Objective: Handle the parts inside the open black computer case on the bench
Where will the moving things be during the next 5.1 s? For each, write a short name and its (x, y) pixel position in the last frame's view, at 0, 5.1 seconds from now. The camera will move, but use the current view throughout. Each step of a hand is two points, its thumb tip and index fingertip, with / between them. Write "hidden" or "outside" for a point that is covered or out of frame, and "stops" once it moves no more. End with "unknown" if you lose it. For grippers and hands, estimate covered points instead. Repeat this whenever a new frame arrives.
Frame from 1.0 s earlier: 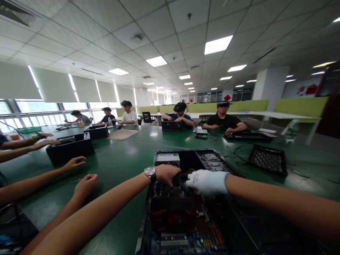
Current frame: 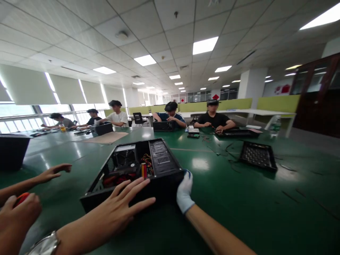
left hand: (125, 208)/(156, 202) (190, 230)/(198, 210)
right hand: (186, 173)/(184, 167) outside/(225, 220)

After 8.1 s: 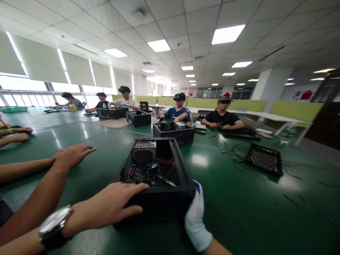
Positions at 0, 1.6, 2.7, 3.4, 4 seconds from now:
black computer case with dark motherboard: (154, 177) (82, 162) stops
black computer case with turquoise fan: (173, 132) (173, 132) (173, 132) (173, 132) (196, 192)
turquoise cooling fan: hidden (193, 180) (181, 164) (189, 177) (66, 172)
left hand: (139, 206)/(148, 188) (198, 192)/(205, 171) (179, 182)/(195, 156) (190, 191)/(196, 166) (186, 226)/(189, 207)

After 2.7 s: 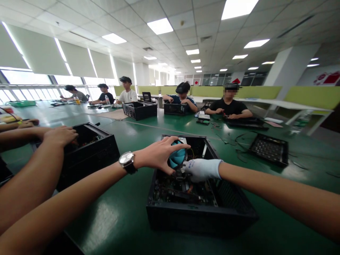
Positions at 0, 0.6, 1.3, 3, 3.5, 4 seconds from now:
black computer case with turquoise fan: (191, 188) (191, 188) (190, 182) (75, 168) stops
turquoise cooling fan: (177, 154) (186, 167) (62, 161) stops
black computer case with grey power supply: (177, 108) (177, 108) (177, 108) (190, 132) (194, 157) (211, 213)
left hand: (173, 172)/(190, 146) (186, 180)/(193, 156) (178, 211)/(182, 195) (181, 133)/(179, 129) (214, 168)/(206, 162) (192, 203)/(208, 184)
right hand: (193, 181)/(181, 176) (210, 153)/(205, 156) (231, 196)/(236, 182) unknown

